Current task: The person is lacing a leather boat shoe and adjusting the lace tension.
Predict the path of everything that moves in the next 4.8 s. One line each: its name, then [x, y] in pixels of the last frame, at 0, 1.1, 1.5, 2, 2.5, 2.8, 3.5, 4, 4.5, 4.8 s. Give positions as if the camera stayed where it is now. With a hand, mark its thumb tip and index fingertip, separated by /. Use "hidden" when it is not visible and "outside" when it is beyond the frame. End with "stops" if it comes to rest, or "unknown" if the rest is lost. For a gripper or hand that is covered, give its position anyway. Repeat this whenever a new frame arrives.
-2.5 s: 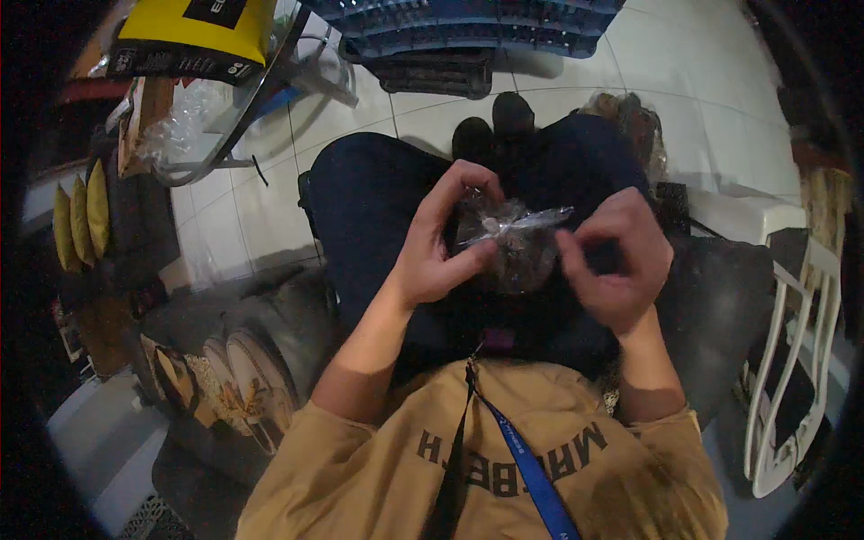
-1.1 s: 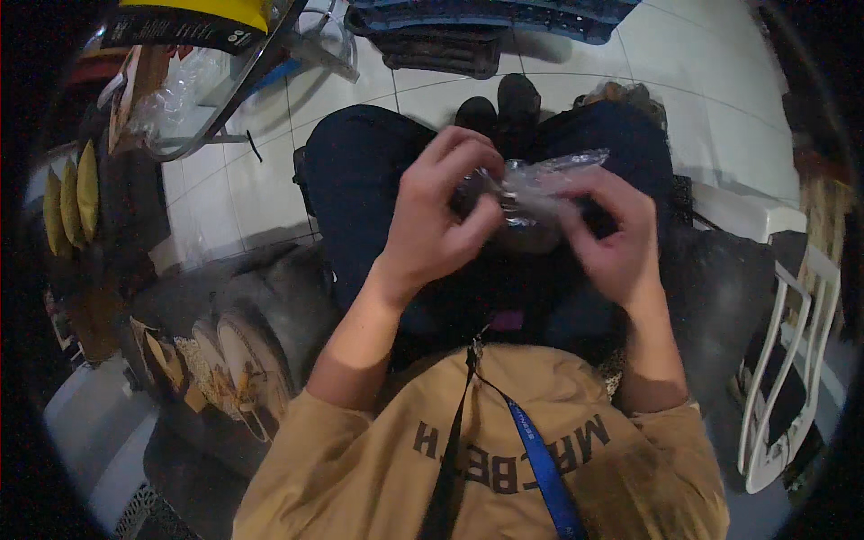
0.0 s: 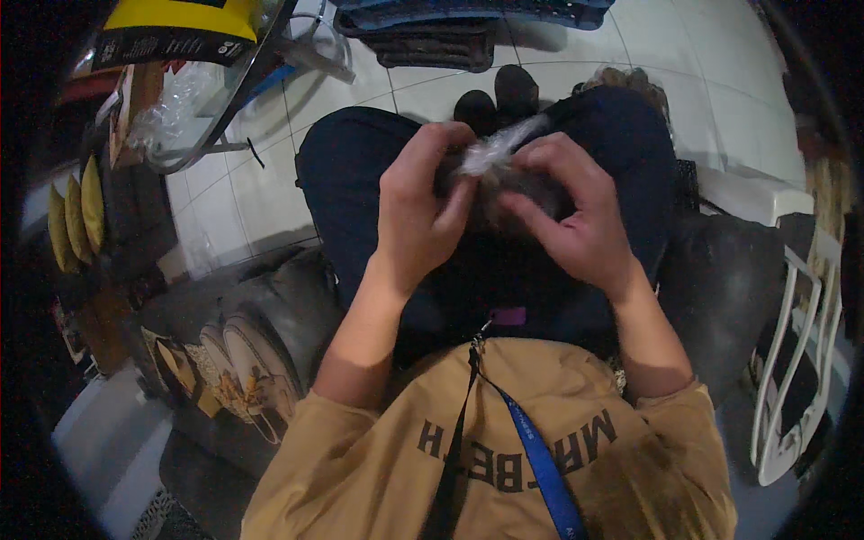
clear plastic shoe bag: [502, 175] [515, 184] [522, 171] [643, 197] [617, 241] [592, 243] [633, 244] [625, 234] [619, 233] [631, 271]
brown leather boat shoe: hidden hidden hidden [639, 141] [595, 196] [581, 202] [628, 198] [626, 196] [642, 226] [711, 316]
left hand: [454, 161]/[464, 137] [375, 131]/[397, 121] [372, 86]/[384, 79] [650, 403]/[658, 390] [673, 382]/[674, 373] [681, 404]/[686, 392] [582, 175]/[577, 140] [553, 133]/[559, 120] [490, 98]/[485, 80] [573, 181]/[545, 153]
right hand: [507, 200]/[526, 164] [600, 165]/[599, 162] [633, 143]/[627, 140] [747, 239]/[735, 218] [747, 292]/[728, 276] [667, 302]/[666, 284] [741, 291]/[719, 265] [672, 259]/[701, 236] [697, 290]/[711, 274] [771, 355]/[785, 340]

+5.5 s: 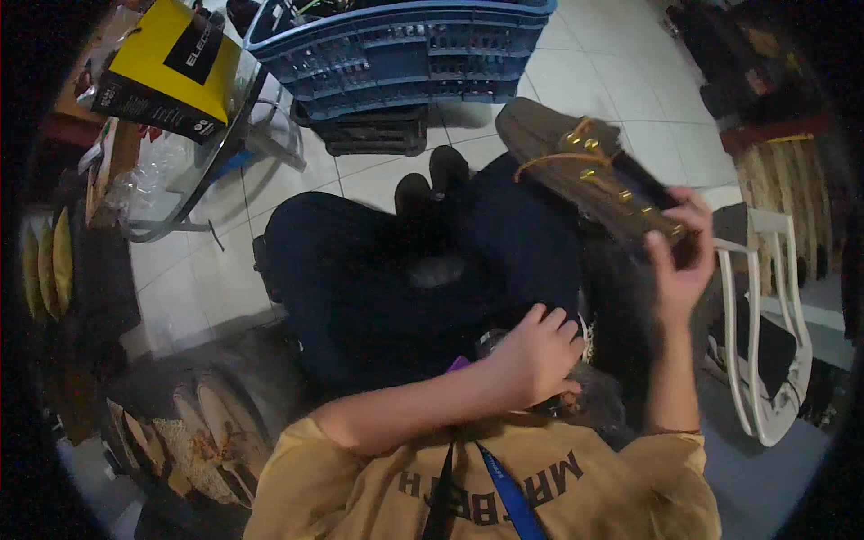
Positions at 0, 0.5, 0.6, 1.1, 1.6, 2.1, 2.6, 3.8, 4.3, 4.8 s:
clear plastic shoe bag: [574, 389] [549, 369] stops
brown leather boat shoe: [591, 173] [547, 205] [546, 204] [552, 209] [547, 217] [561, 227] [573, 242] [537, 208] [552, 209] [554, 216]
tan leather shoelace: [574, 153] [551, 190] [552, 189] [562, 197] [559, 186] [572, 216] [579, 227] [544, 181] [563, 183] [567, 190]
left hand: [582, 377]/[561, 339] [545, 222]/[528, 172] [543, 221]/[526, 178] [534, 207]/[526, 194] [553, 201]/[552, 172] [520, 226]/[521, 185] [435, 179]/[431, 165] [520, 208]/[511, 187] [537, 210]/[528, 189] [537, 207]/[531, 193]
right hand: [650, 235]/[668, 212] [557, 280]/[594, 231] [565, 243]/[588, 213] [601, 215]/[603, 207] [571, 212]/[594, 164] [610, 234]/[621, 197] [664, 259]/[652, 207] [558, 216]/[576, 168] [579, 221]/[589, 216] [585, 251]/[581, 233]

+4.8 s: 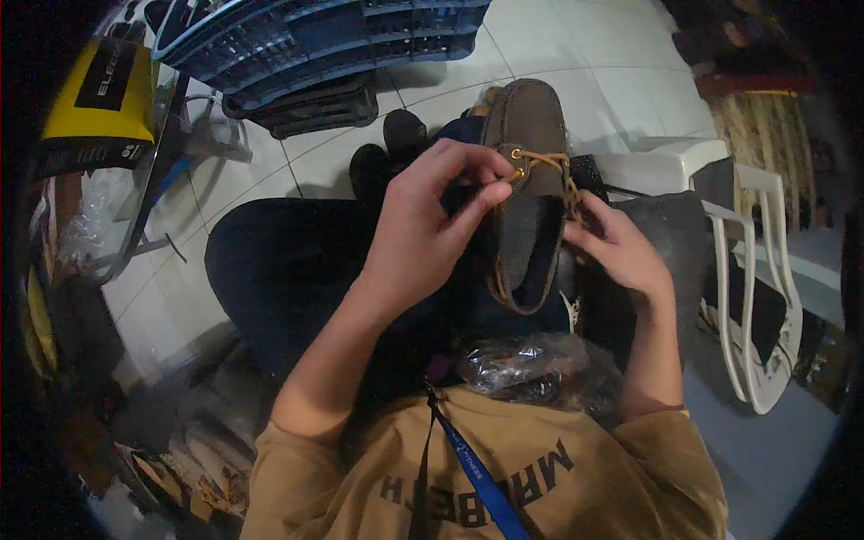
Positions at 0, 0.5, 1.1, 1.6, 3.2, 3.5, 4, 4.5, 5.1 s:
tan leather shoelace: [540, 161] [541, 161] [538, 157] [535, 160] [564, 170] [565, 172] [568, 176] [563, 176] [527, 170]
left hand: [507, 192]/[498, 173] [499, 176]/[498, 162] [513, 172]/[501, 161] [501, 186]/[490, 164] [541, 191]/[556, 158] [540, 191]/[554, 159] [539, 195]/[553, 160] [528, 207]/[540, 161] [501, 230]/[494, 179]
right hand: [565, 225]/[559, 203] [558, 202]/[581, 144] [541, 208]/[576, 139] [543, 204]/[576, 139] [586, 194]/[587, 177] [580, 189]/[586, 172] [584, 195]/[590, 181] [611, 192]/[618, 171] [537, 217]/[561, 143]

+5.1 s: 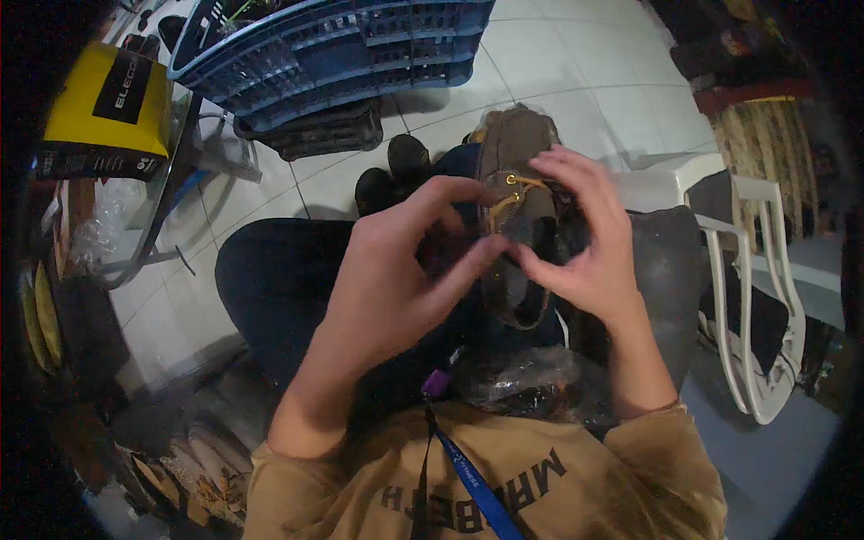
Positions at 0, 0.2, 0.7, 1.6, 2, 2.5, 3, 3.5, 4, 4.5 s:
brown leather boat shoe: [520, 213] [520, 131] [517, 220] [513, 215] [508, 222] [504, 179] [510, 218] stops
tan leather shoelace: [516, 193] [523, 192] [539, 188] [529, 180] [525, 184] [488, 184] [509, 190] [519, 190] [520, 178] [524, 170]
left hand: [491, 250]/[483, 202] [602, 265]/[630, 232] [500, 203]/[508, 182] [506, 192]/[503, 176] [506, 194]/[505, 173] [496, 190]/[490, 172] [500, 202]/[495, 185] [508, 206]/[504, 183] [504, 183]/[500, 169] [509, 168]/[504, 158]
right hand: [527, 237]/[548, 166] [510, 218]/[520, 180] [568, 170]/[539, 170] [558, 210]/[556, 196] [612, 182]/[638, 211] [386, 387]/[344, 336] [532, 212]/[537, 189] [532, 195]/[541, 189] [525, 155]/[520, 145] [544, 161]/[542, 123]

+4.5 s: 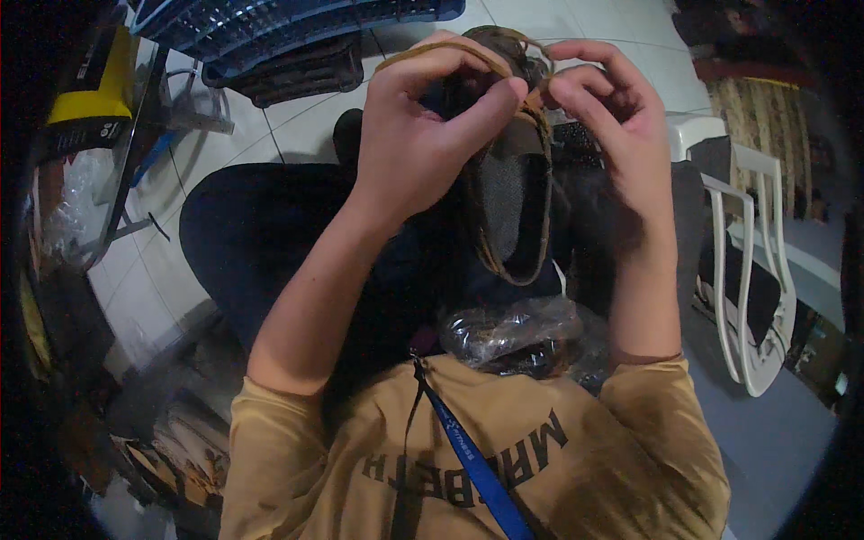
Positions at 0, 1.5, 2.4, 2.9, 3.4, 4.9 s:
tan leather shoelace: [529, 97] [519, 109] [534, 79] [527, 114] [520, 112] [530, 112]
left hand: [513, 92]/[506, 82] [482, 126]/[487, 77] [527, 89]/[521, 16] [464, 93]/[464, 34] [479, 91]/[476, 44] [507, 118]/[500, 100]
right hand: [553, 88]/[550, 49] [556, 135]/[585, 55] [549, 135]/[580, 62] [560, 120]/[573, 40] [567, 101]/[565, 29] [558, 145]/[594, 70]

